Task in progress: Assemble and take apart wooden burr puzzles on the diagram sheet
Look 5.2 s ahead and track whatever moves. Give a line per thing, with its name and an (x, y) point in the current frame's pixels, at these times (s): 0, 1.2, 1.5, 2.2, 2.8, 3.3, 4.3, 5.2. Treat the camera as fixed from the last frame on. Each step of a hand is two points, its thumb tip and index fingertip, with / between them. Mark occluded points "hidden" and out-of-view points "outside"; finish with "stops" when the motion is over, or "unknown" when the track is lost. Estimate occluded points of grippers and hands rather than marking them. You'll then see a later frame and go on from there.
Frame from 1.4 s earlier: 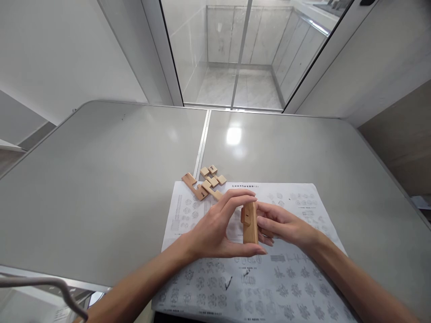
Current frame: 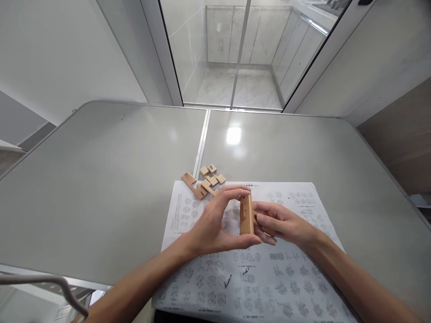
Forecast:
wooden puzzle plank with oval slot: (246, 214) (252, 221) (251, 220) (241, 208) (248, 218) (213, 184) (204, 177) (221, 193)
notched wooden plank marked 1: (256, 218) (258, 218) (258, 220) (251, 208) (253, 216) (255, 198) (249, 199) (249, 198)
notched wooden plank marked 2: (195, 187) (195, 187) (195, 187) (195, 187) (195, 187) (195, 187) (205, 209) (211, 206)
left hand: (262, 248)/(253, 196) (267, 265)/(262, 201) (257, 226)/(249, 197) (240, 196)/(238, 189) (268, 261)/(254, 191) (234, 197)/(211, 163) (220, 178)/(195, 162) (241, 207)/(220, 174)
right hand: (255, 215)/(247, 226) (255, 196)/(243, 204) (255, 199)/(248, 209) (262, 198)/(255, 206) (257, 202)/(261, 211) (264, 190)/(262, 195) (257, 195)/(257, 200) (232, 255)/(218, 231)

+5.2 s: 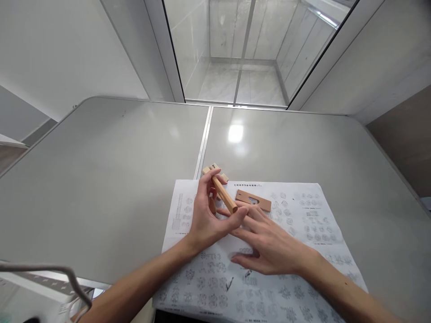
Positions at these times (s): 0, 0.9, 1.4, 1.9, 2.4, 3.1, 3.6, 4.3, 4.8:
wooden puzzle plank with oval slot: (224, 194) (225, 194) (226, 193) (227, 194) (228, 194) (229, 195) (234, 200) (243, 212) (244, 213)
notched wooden plank marked 2: (213, 206) (216, 218) (218, 220) (228, 227) (230, 228) (240, 231) (267, 203) (261, 213) (263, 211)
left hand: (245, 208)/(223, 173) (247, 208)/(226, 173) (247, 206)/(227, 172) (247, 207)/(227, 174) (250, 210)/(229, 174) (251, 213)/(229, 174) (259, 226)/(232, 177) (264, 243)/(247, 186) (264, 242)/(247, 186)
right hand: (234, 257)/(221, 231) (231, 261)/(214, 243) (230, 264)/(215, 243) (231, 243)/(228, 241) (230, 251)/(223, 220) (236, 257)/(234, 216) (293, 217)/(255, 194) (262, 210)/(248, 187) (267, 201)/(266, 213)

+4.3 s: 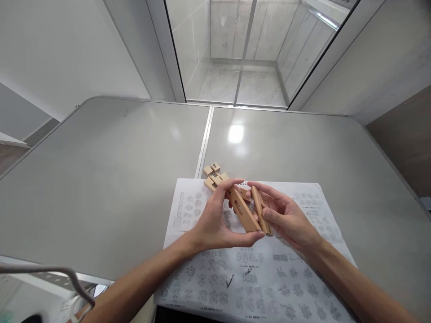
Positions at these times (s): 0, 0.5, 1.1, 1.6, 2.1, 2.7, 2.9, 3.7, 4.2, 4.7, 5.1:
wooden puzzle plank with oval slot: (243, 210) (244, 210) (243, 210) (243, 209) (245, 213) (245, 214) (245, 214) (242, 213) (244, 215) (245, 215) (248, 218)
notched wooden plank marked 2: (261, 211) (263, 208) (257, 202) (257, 199) (255, 201) (255, 201) (255, 202) (255, 201) (255, 202) (255, 201) (242, 217)
left hand: (263, 240)/(247, 184) (264, 239)/(247, 184) (264, 239)/(245, 183) (265, 238)/(246, 184) (266, 243)/(248, 187) (265, 244)/(248, 187) (266, 244)/(248, 186) (266, 244)/(247, 186) (266, 246)/(248, 189) (267, 246)/(249, 190) (267, 248)/(252, 193)
right hand: (262, 208)/(248, 186) (267, 199)/(266, 211) (269, 189)/(272, 203) (267, 189)/(270, 206) (266, 190)/(270, 212) (265, 191)/(273, 218) (265, 192)/(272, 217) (266, 193)/(270, 211) (266, 192)/(275, 212) (265, 190)/(274, 210) (254, 205)/(252, 220)

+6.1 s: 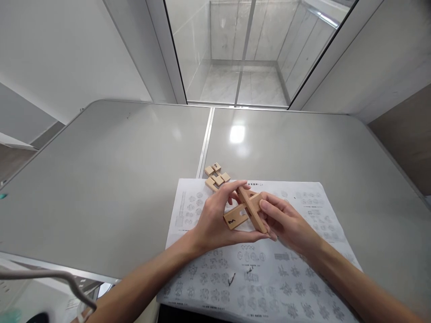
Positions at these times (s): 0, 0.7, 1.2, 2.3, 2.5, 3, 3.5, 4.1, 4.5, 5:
wooden puzzle plank with oval slot: (253, 210) (260, 204) (241, 187) (236, 183) (236, 184) (239, 187) (242, 188) (243, 189) (246, 193) (248, 195)
notched wooden plank marked 1: (251, 193) (251, 193) (261, 199) (269, 190) (278, 189) (267, 199) (260, 205) (251, 206) (250, 202) (247, 198)
notched wooden plank marked 2: (245, 212) (254, 203) (242, 184) (237, 181) (237, 181) (241, 184) (244, 187) (245, 188) (246, 194) (248, 194)
left hand: (269, 238)/(250, 186) (249, 204)/(242, 207) (239, 185)/(238, 200) (231, 181)/(234, 196) (231, 181)/(234, 195) (236, 184)/(235, 198) (241, 187)/(242, 201) (237, 188)/(245, 201) (241, 190)/(243, 209) (243, 192)/(240, 210)
right hand: (258, 200)/(264, 218) (270, 196)/(277, 211) (258, 198)/(258, 189) (268, 191)/(264, 191) (279, 183)/(270, 189) (269, 199)/(254, 189) (264, 208)/(249, 202) (261, 210)/(261, 199) (263, 205)/(259, 203) (259, 204)/(252, 207)

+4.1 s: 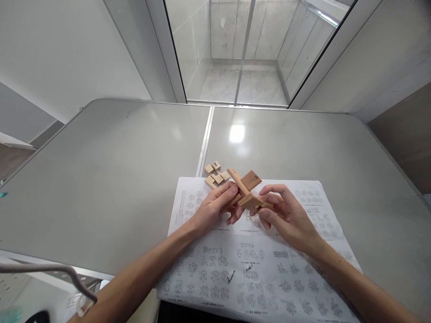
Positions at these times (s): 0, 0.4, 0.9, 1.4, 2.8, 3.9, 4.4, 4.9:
wooden puzzle plank with oval slot: (242, 187) (245, 191) (247, 193) (258, 192) (289, 167) stops
notched wooden plank marked 1: (251, 204) (249, 200) (246, 196) (248, 187) (287, 161) stops
notched wooden plank marked 2: (244, 186) (245, 192) (247, 192) (253, 197) (288, 173) stops
left hand: (237, 186)/(244, 199) (240, 188)/(242, 207) (242, 190)/(240, 208) (248, 201)/(248, 214) (247, 194)/(242, 209) (250, 195)/(243, 208) (250, 196)/(242, 208) (252, 198)/(242, 208)
right hand: (260, 208)/(260, 197) (262, 203)/(258, 201) (258, 202)/(251, 205) (260, 197)/(256, 204) (289, 171)/(292, 179) (274, 182)/(278, 190) stops

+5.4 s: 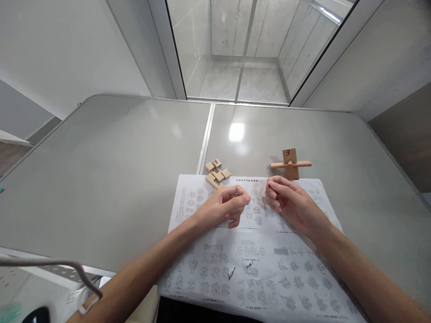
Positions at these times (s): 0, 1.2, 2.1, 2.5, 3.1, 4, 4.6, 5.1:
left hand: (254, 197)/(243, 207) (263, 207)/(248, 213) (269, 220)/(255, 220) (267, 218)/(254, 219) (259, 204)/(246, 208) (234, 189)/(234, 177) (235, 193)/(235, 172) (237, 194)/(237, 178)
right hand: (270, 182)/(273, 192) (268, 183)/(271, 195) (263, 188)/(263, 197) stops

